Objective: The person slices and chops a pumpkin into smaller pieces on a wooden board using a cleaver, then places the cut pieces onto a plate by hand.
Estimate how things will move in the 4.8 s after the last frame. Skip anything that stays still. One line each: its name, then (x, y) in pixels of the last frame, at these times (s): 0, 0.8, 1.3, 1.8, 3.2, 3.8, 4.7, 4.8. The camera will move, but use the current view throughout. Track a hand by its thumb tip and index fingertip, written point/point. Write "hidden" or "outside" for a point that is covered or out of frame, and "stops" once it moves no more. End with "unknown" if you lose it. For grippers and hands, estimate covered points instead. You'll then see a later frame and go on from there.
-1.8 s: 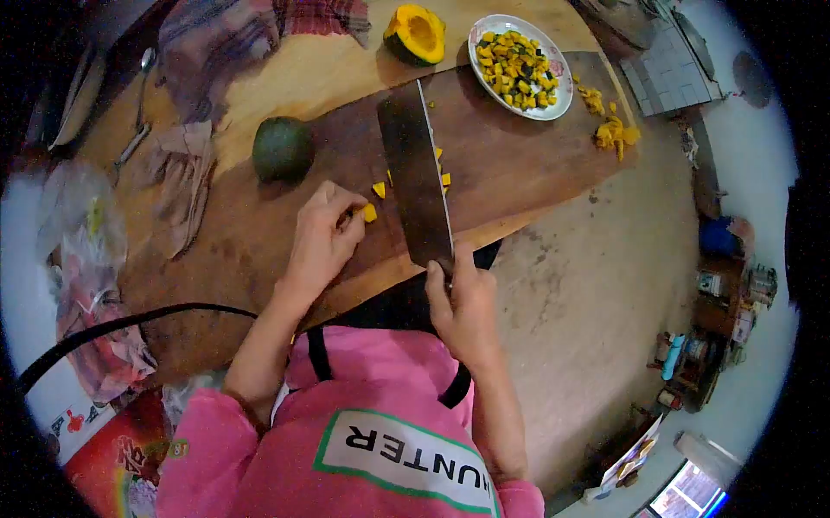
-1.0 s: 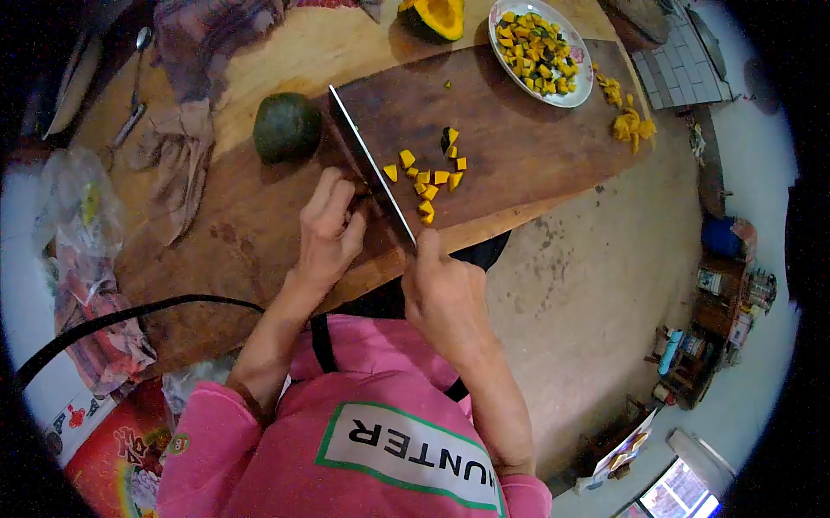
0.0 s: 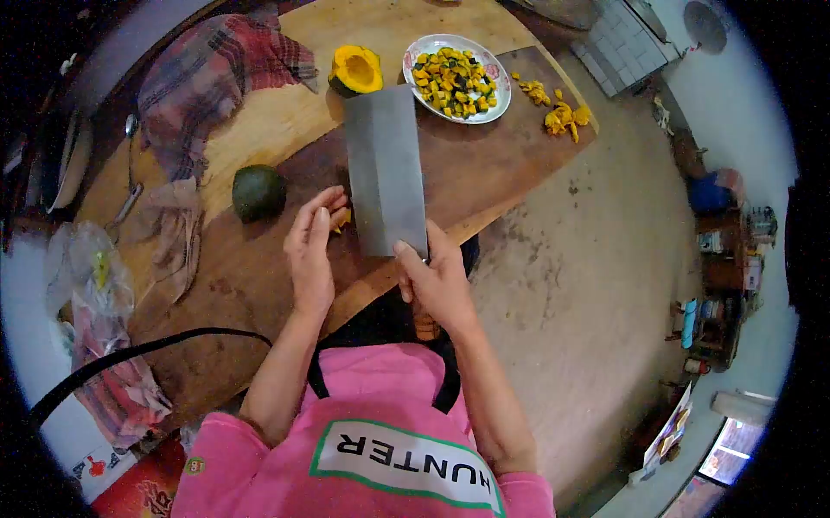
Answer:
steel cleaver with wooden handle: (386, 181) (458, 220) (408, 228) (461, 174) (465, 237) (475, 251) stops
dark green pumpkin chunk: (258, 193) (258, 193) (258, 193) (258, 193) (260, 188) (281, 191) (283, 234) (288, 237)
bunch of diced pumpkin pieces: (341, 219) (341, 219) (399, 194) (473, 100) hidden hidden hidden hidden
left hand: (323, 207)/(335, 189) (392, 247)/(364, 184) (403, 203)/(388, 167) (460, 140)/(461, 115) (276, 210)/(251, 158) (305, 189)/(265, 159) (288, 258)/(270, 203) (292, 261)/(277, 205)
right hand: (397, 244)/(395, 238) (458, 268)/(458, 264) (402, 277)/(403, 281) (441, 228)/(442, 232) (460, 297)/(463, 296) (469, 305)/(470, 306) (465, 311)/(467, 312) (464, 309)/(465, 312)

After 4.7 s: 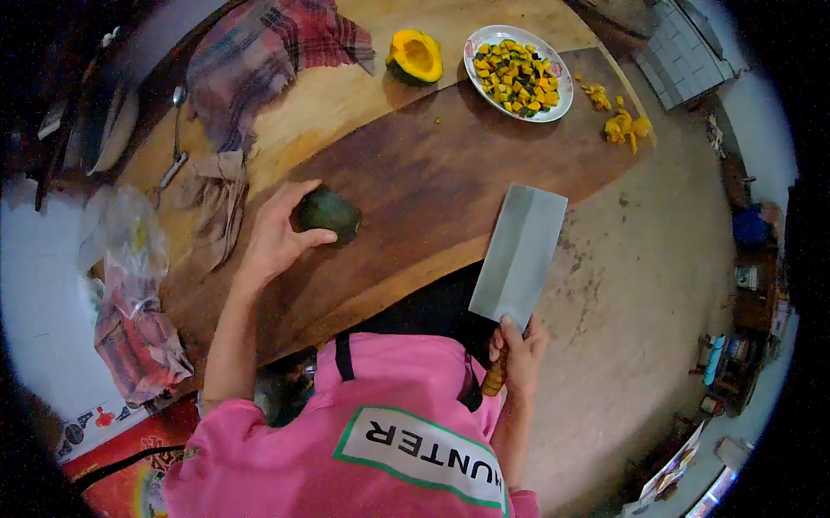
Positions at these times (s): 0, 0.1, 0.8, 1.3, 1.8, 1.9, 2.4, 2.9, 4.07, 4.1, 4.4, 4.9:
steel cleaver with wooden handle: (519, 262) (517, 259) (418, 217) (362, 232) (365, 224) (368, 222) (374, 243) (375, 235) (354, 186) (347, 191) (359, 175) (416, 169)
dark green pumpkin chunk: (328, 215) (333, 219) (364, 235) (361, 241) (361, 243) (360, 230) (366, 233) (362, 230) (365, 236) (363, 238) stops
left hand: (330, 240)/(317, 183) (334, 244)/(324, 186) (362, 253)/(362, 226) (354, 261)/(357, 242) (356, 267)/(356, 251) (365, 250)/(366, 240) (380, 263)/(371, 252) (363, 257)/(363, 252) (376, 254)/(373, 239) (375, 253)/(372, 238) (376, 248)/(374, 235) (366, 264)/(366, 236)
right hand: (504, 316)/(506, 317) (503, 315)/(504, 317) (443, 300)/(456, 300) (427, 312)/(429, 303) (405, 305)/(430, 293) (416, 304)/(436, 289) (428, 314)/(428, 286) (411, 284)/(415, 257) (398, 265)/(403, 238) (397, 261)/(402, 235) (403, 241)/(411, 222) (444, 256)/(461, 246)

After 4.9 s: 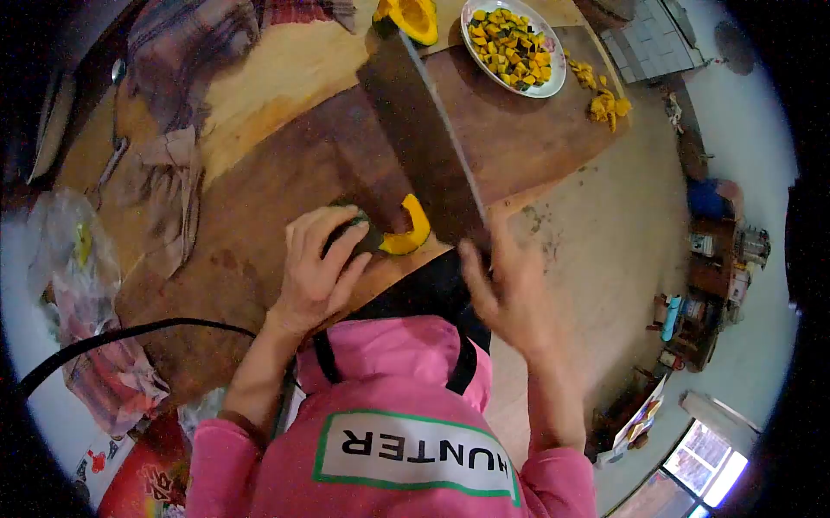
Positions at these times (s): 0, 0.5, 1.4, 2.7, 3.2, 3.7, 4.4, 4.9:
steel cleaver with wooden handle: (428, 149) (423, 196) (388, 196) (383, 198) (355, 188) (357, 172) (388, 111) (411, 175)
dark green pumpkin chunk: (351, 231) (335, 243) (357, 216) (358, 214) (357, 212) (357, 204) (348, 218) (347, 224)
curved yellow pumpkin slice: (412, 232) (403, 228) (444, 156) stops
left hand: (359, 255)/(361, 225) (342, 261)/(340, 231) (365, 243)/(359, 218) (365, 220)/(358, 205) (378, 225)/(361, 216) (370, 214)/(361, 206) (359, 205)/(353, 198) (346, 232)/(344, 212)
right hand: (464, 249)/(482, 238) (446, 273)/(458, 266) (444, 292)/(454, 288) (448, 294)/(455, 262) (435, 275)/(435, 242) (428, 260)/(427, 229) (430, 192)/(432, 173) (442, 268)/(459, 255)

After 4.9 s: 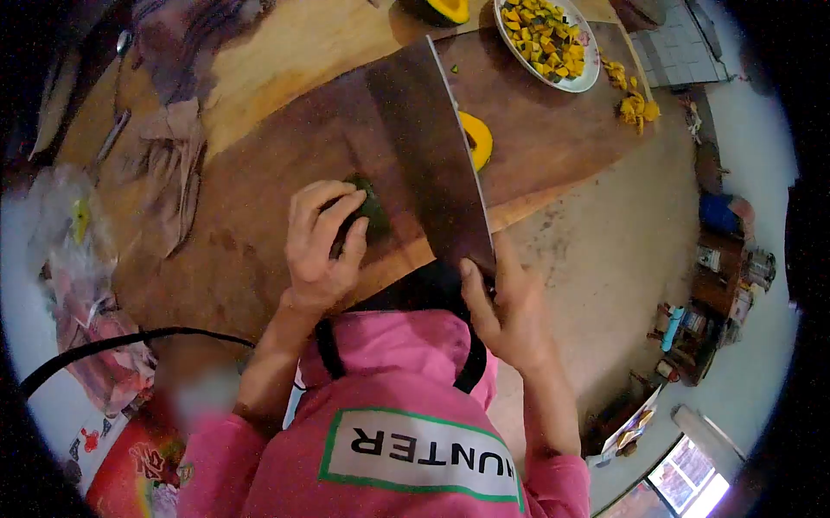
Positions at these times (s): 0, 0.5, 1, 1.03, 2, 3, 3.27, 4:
steel cleaver with wooden handle: (434, 162) (400, 194) (391, 196) (392, 197) (395, 189) (371, 174) (375, 170) (372, 162)
dark green pumpkin chunk: (359, 211) (358, 213) (346, 211) (346, 212) (351, 203) (360, 189) (360, 194) (344, 174)
left hand: (357, 219)/(357, 197) (359, 221)/(355, 205) (360, 221)/(354, 208) (360, 221)/(354, 207) (381, 194)/(353, 194) (378, 202)/(358, 194) (347, 175)/(339, 168) (346, 79)/(375, 73)
right hand: (462, 267)/(481, 254) (448, 302)/(466, 296) (440, 305)/(456, 294) (440, 303)/(456, 294) (446, 313)/(458, 276) (428, 280)/(442, 241) (433, 274)/(446, 242) (435, 288)/(444, 242)

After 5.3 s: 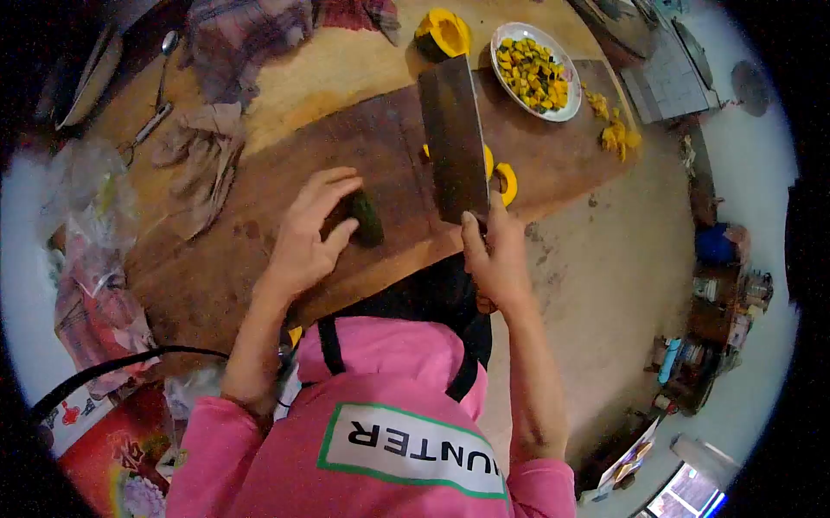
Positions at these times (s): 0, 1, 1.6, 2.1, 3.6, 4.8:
steel cleaver with wooden handle: (455, 145) (443, 193) (441, 199) (438, 210) (415, 198) (375, 205)
dark green pumpkin chunk: (362, 216) (376, 199) (356, 195) (364, 196) (387, 207) (382, 200)
curved yellow pumpkin slice: (428, 152) hidden (454, 164) stops
left hand: (351, 224)/(359, 181) (371, 221)/(356, 193) (350, 220)/(331, 183) (363, 225)/(363, 166) (385, 222)/(366, 194) (353, 107)/(367, 115)
right hand: (463, 217)/(475, 206) (451, 270)/(460, 258) (450, 272)/(457, 263) (446, 283)/(458, 275) (441, 284)/(453, 277) (433, 290)/(439, 276)

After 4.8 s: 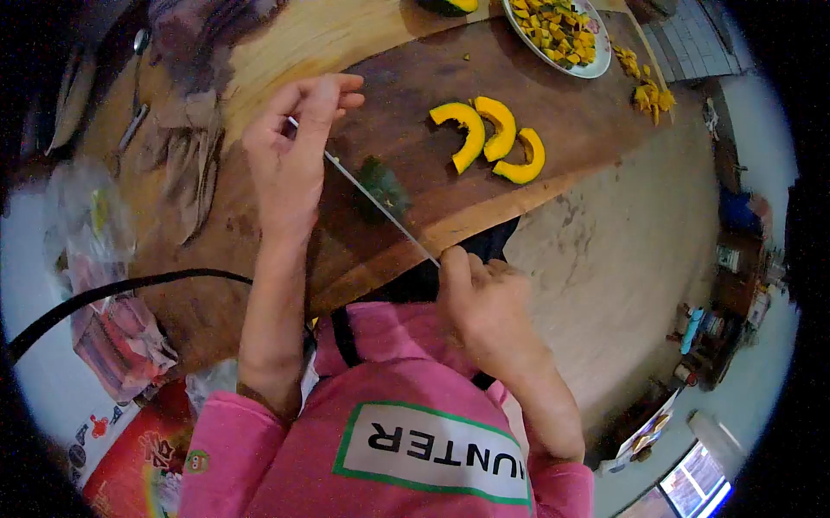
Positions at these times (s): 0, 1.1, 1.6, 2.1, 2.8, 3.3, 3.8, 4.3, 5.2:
steel cleaver with wooden handle: (370, 197) (383, 211) (377, 193) (378, 173) (376, 167) (359, 196) (366, 181) (358, 189) (349, 218)
left hand: (326, 78)/(350, 84) (321, 71)/(353, 85) (341, 73)/(365, 77) (331, 86)/(366, 74) (332, 91)/(363, 94) (302, 109)/(340, 112) (313, 98)/(350, 101) (313, 106)/(347, 109) (287, 138)/(325, 141)
right hand: (448, 289)/(454, 273) (440, 289)/(445, 276) (445, 279)/(449, 268) (458, 275)/(460, 258) (446, 252)/(448, 237) (446, 280)/(449, 274) (442, 271)/(443, 257) (420, 264)/(422, 251) (435, 292)/(435, 279)

